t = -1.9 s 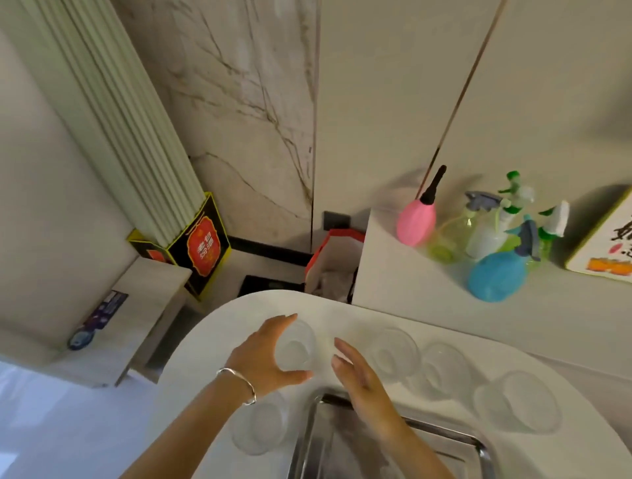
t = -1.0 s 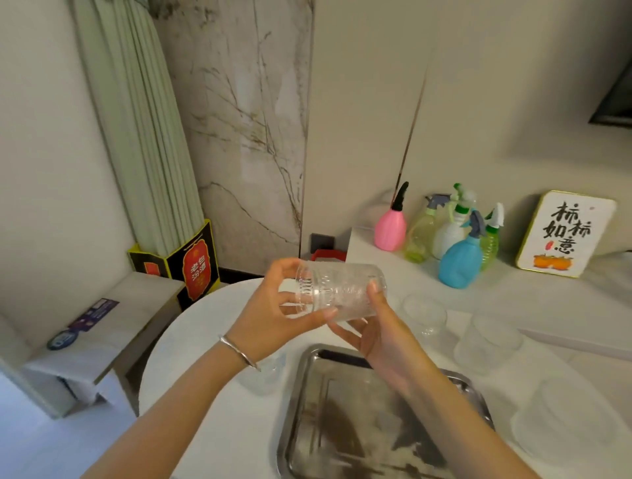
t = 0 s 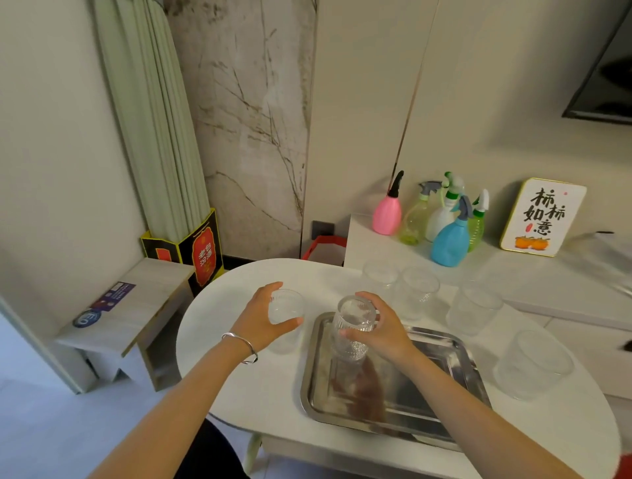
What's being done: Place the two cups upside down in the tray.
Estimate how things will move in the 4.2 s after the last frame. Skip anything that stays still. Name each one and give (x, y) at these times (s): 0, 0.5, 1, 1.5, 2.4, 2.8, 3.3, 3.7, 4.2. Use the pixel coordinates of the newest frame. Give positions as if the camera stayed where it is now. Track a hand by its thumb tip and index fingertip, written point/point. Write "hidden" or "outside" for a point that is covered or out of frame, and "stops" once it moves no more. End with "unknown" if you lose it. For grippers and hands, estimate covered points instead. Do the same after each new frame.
clear ribbed glass cup: (285, 319) (286, 319) (359, 269) (430, 289) (397, 342) stops
clear ribbed glass cup: (379, 279) (379, 279) (379, 279) (379, 279) (379, 279) (379, 279) (379, 279) (380, 279) (445, 244)
left hand: (302, 316)/(282, 280) (304, 316)/(284, 277) (350, 252)/(329, 227) (386, 287)/(366, 263) (372, 321)/(360, 293) (373, 320)/(362, 293) (392, 284)/(370, 256) (396, 286)/(375, 250) (437, 228)/(422, 222)
right hand: (337, 330)/(353, 296) (337, 331)/(355, 292) (384, 268)/(364, 265) (452, 283)/(459, 272) (386, 340)/(391, 302) (384, 339)/(388, 301) (431, 304)/(423, 298) (444, 305)/(434, 301) (474, 246)/(455, 236)

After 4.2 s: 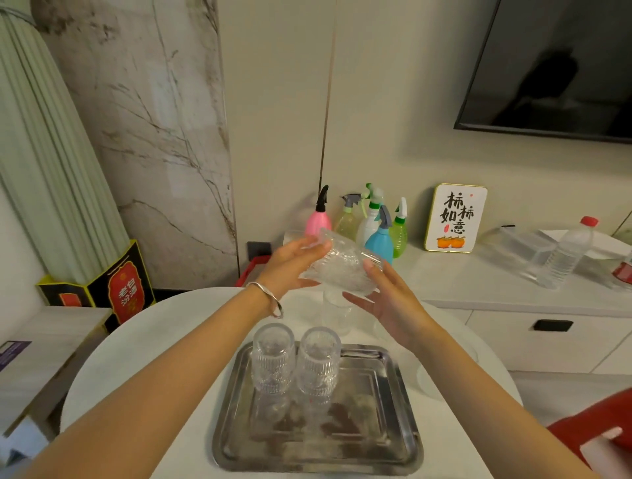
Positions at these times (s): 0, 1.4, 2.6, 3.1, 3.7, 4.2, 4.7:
clear ribbed glass cup: (342, 262) (362, 365) stops
clear ribbed glass cup: (338, 308) (338, 308) (333, 294) (278, 290) (255, 397) (265, 407) (266, 408)
left hand: (329, 247)/(325, 239) (328, 366)/(319, 327) (282, 295)/(286, 295) (255, 287)/(264, 267) (253, 410)/(248, 360) (266, 420)/(255, 368) (251, 400)/(248, 355)
right hand: (368, 260)/(358, 250) (350, 368)/(355, 324) (325, 288)/(351, 267) (291, 316)/(293, 302) (260, 382)/(249, 386) (274, 395)/(268, 395) (294, 385)/(291, 371)

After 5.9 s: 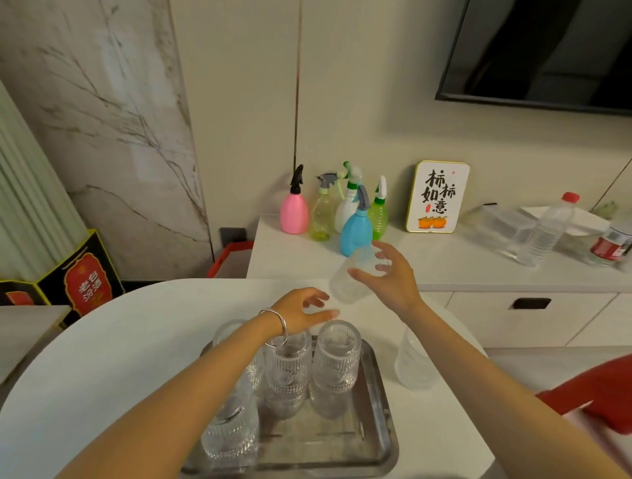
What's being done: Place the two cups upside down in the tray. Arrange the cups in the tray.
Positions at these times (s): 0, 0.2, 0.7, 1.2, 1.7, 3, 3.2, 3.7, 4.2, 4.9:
clear ribbed glass cup: (358, 275) (337, 253) (299, 329) (299, 407) (290, 415) (284, 423) stops
clear ribbed glass cup: (417, 359) (417, 359) (417, 359) (417, 359) (417, 359) (417, 359) (421, 360) (376, 323) (349, 379) (346, 416)
left hand: (338, 309)/(330, 299) (316, 251)/(321, 264) (295, 304)/(303, 266) (243, 372)/(247, 329) (247, 382)/(249, 337) (348, 341)/(344, 311) (357, 342)/(354, 312) (354, 302)/(352, 302) (342, 336)/(342, 296) (305, 385)/(305, 338)
right hand: (349, 266)/(373, 241) (351, 241)/(364, 224) (296, 326)/(285, 307) (282, 422)/(303, 359) (269, 433)/(295, 369) (397, 346)/(421, 306) (398, 347)/(420, 314) (395, 314)/(404, 288) (340, 378)/(340, 337) (329, 437)/(355, 384)

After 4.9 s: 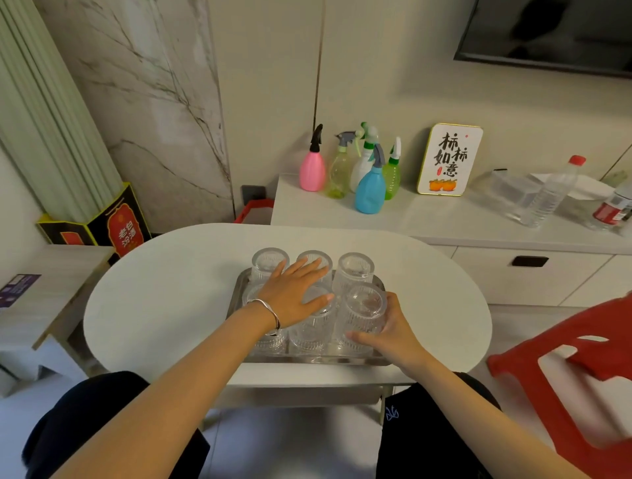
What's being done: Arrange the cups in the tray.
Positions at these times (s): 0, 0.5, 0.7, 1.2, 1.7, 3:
left hand: (328, 294)/(328, 262) (329, 292)/(328, 261) (311, 291)/(288, 235) (275, 347)/(256, 269) (276, 344)/(256, 277) (307, 325)/(314, 274)
right hand: (346, 335)/(368, 299) (343, 335)/(366, 301) (345, 341)/(374, 283) (343, 351)/(366, 273) (343, 350)/(355, 280) (350, 338)/(330, 293)

